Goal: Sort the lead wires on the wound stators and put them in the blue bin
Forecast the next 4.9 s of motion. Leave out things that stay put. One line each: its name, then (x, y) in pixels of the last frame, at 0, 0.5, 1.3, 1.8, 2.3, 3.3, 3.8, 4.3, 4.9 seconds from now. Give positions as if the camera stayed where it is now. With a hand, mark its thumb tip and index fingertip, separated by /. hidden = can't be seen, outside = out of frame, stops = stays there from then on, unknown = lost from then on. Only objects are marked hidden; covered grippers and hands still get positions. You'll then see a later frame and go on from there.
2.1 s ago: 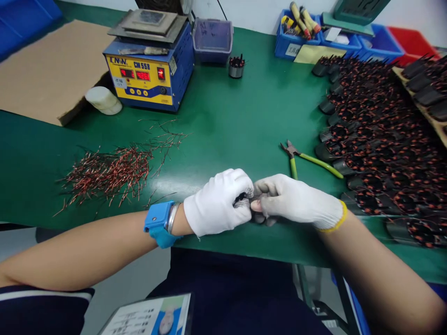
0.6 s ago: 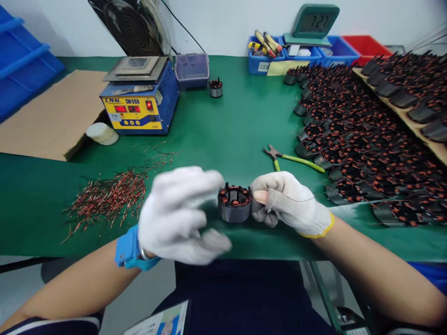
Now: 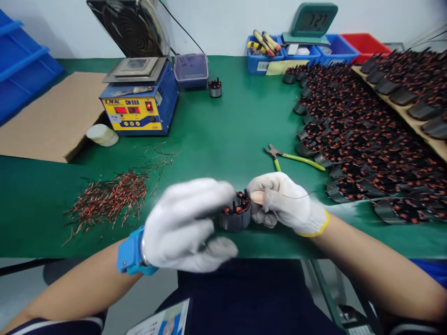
copper-wound black stator: (236, 210) (221, 207) (226, 197) (211, 191) (207, 188) (208, 185) stops
green-handled cutting pliers: (284, 160) (284, 160) (284, 160) (278, 161) (279, 177) (249, 181) (249, 190) (249, 202) (251, 202)
right hand: (246, 196)/(255, 207) (239, 200)/(246, 211) (241, 199)/(240, 198) (264, 183)/(278, 149) (273, 182)/(264, 154) (259, 187)/(262, 177) unknown

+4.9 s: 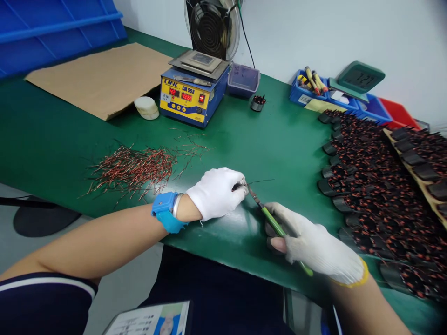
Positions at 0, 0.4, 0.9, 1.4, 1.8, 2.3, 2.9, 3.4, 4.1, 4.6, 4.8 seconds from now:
copper-wound black stator: (236, 188) (237, 187) (236, 189) (235, 189) (235, 188) (228, 187) (227, 184) (228, 184) (224, 186) (225, 175) (270, 166)
green-handled cutting pliers: (270, 219) (271, 216) (269, 219) (269, 217) (275, 218) (275, 221) (280, 218) (277, 216) (276, 217) (360, 201) outside
left hand: (245, 188)/(242, 191) (245, 189)/(241, 191) (242, 189)/(240, 192) (240, 187)/(237, 184) (241, 188)/(248, 179) (242, 188)/(236, 191) (241, 185)/(235, 187) (240, 185)/(234, 186) (241, 200)/(233, 183) (249, 197)/(238, 179) (284, 185)/(270, 168)
right hand: (271, 241)/(262, 215) (271, 238)/(262, 211) (271, 240)/(263, 211) (272, 239)/(263, 211) (271, 240)/(261, 213) (268, 238)/(256, 209) (269, 232)/(253, 202) (265, 229)/(249, 200) (260, 228)/(250, 214) (319, 199)/(313, 169) (424, 190)/outside

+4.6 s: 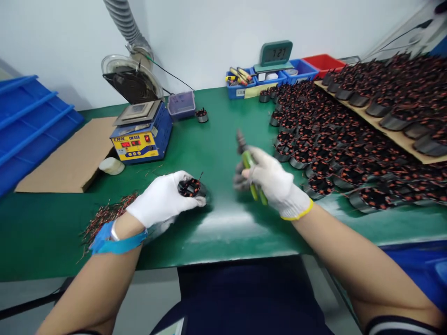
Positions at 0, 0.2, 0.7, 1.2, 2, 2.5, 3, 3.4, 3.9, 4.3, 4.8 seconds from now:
copper-wound black stator: (189, 189) (230, 162) (267, 134) stops
copper-wound black stator: (202, 115) (202, 115) (202, 115) (202, 115) (209, 118) (217, 143) (225, 212) (225, 212) (222, 214) (218, 211) (226, 209)
green-handled cutting pliers: (249, 166) (326, 125) (383, 107) (389, 108) (268, 150) (259, 173) (252, 192) (256, 180) stops
left hand: (205, 198)/(197, 187) (237, 174)/(225, 165) (286, 196)/(269, 162) (255, 114)/(255, 112) (220, 116)/(210, 105) (219, 143)/(219, 137) unknown
right hand: (243, 175)/(240, 153) (305, 132)/(320, 110) (366, 117)/(392, 95) (357, 116)/(398, 76) (267, 162)/(264, 138) unknown

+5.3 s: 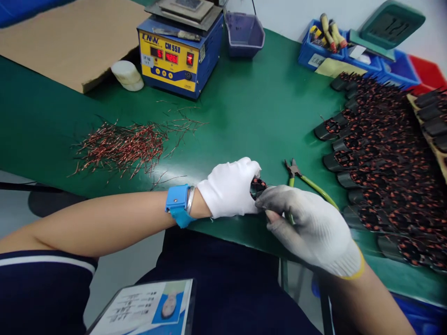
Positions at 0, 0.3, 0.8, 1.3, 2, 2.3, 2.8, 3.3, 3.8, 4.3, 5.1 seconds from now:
copper-wound black stator: (257, 189) (254, 186) (251, 186) (249, 187) (244, 185) (244, 185) (243, 187) (243, 189) (246, 190) (245, 191) (252, 183)
left hand: (266, 200)/(255, 179) (264, 195)/(250, 170) (261, 205)/(253, 174) (261, 209)/(257, 177) (256, 207)/(252, 178) (253, 204)/(251, 176) (258, 201)/(258, 181) (254, 201)/(255, 188) (255, 195)/(255, 190) (250, 193)/(253, 192) (258, 153)/(256, 163)
right hand: (272, 215)/(267, 214) (272, 216)/(269, 217) (275, 197)/(274, 194) (296, 187)/(295, 187) (283, 186)/(284, 189) (257, 200)/(260, 176) (270, 197)/(270, 204) (272, 181)/(273, 189) (267, 194)/(263, 198) (262, 197)/(262, 198) (274, 188)/(273, 200)

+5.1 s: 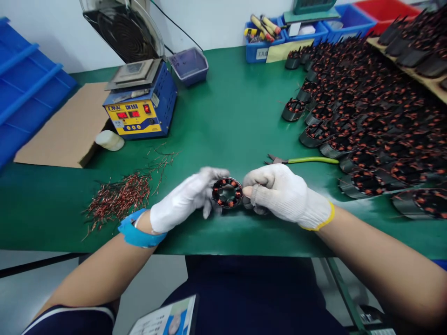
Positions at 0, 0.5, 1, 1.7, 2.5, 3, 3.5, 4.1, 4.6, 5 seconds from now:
copper-wound black stator: (227, 193) (228, 201) (221, 187) (226, 202) (228, 203) (216, 187) (210, 188) (217, 194) (223, 212) (213, 191)
green-handled cutting pliers: (287, 162) (287, 162) (287, 162) (287, 162) (287, 162) (287, 162) (285, 172) (287, 165) (287, 165) (287, 171)
left hand: (210, 169)/(226, 173) (209, 209)/(210, 209) (202, 210)/(206, 203) (226, 192)/(236, 185) (233, 215)/(240, 174) (231, 197)/(219, 173) (223, 201)/(212, 173) (229, 204)/(222, 174) (217, 241)/(213, 223) (225, 203)/(222, 175)
right hand: (244, 192)/(249, 203) (243, 195)/(252, 204) (238, 195)/(246, 205) (240, 209)/(251, 214) (241, 201)/(249, 209) (237, 191)/(236, 176) (269, 173)/(273, 160) (236, 196)/(243, 207) (235, 203)/(242, 213) (261, 172)/(268, 176)

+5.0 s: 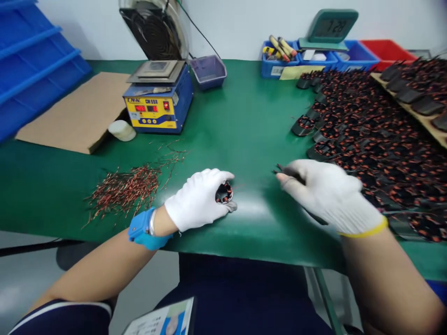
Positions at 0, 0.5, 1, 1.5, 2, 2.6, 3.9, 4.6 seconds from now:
copper-wound black stator: (223, 193) (214, 185) (212, 181) (214, 179) (215, 180) (214, 185) (320, 183) (320, 183)
green-handled cutting pliers: (297, 181) (260, 185) (258, 185) (274, 181) (252, 200) (243, 200) (405, 131) (264, 177)
left hand: (235, 205)/(234, 178) (226, 191)/(224, 183) (226, 181)/(225, 186) (227, 179)/(226, 185) (226, 179)/(227, 182) (224, 194)/(219, 183) (333, 211)/(303, 159) (225, 143)/(192, 134)
right hand: (274, 180)/(278, 184) (268, 214)/(269, 163) (272, 190)/(275, 179) (272, 200)/(259, 188) (255, 216)/(241, 202) (247, 217)/(237, 210) (364, 139)/(407, 104) (267, 186)/(264, 166)

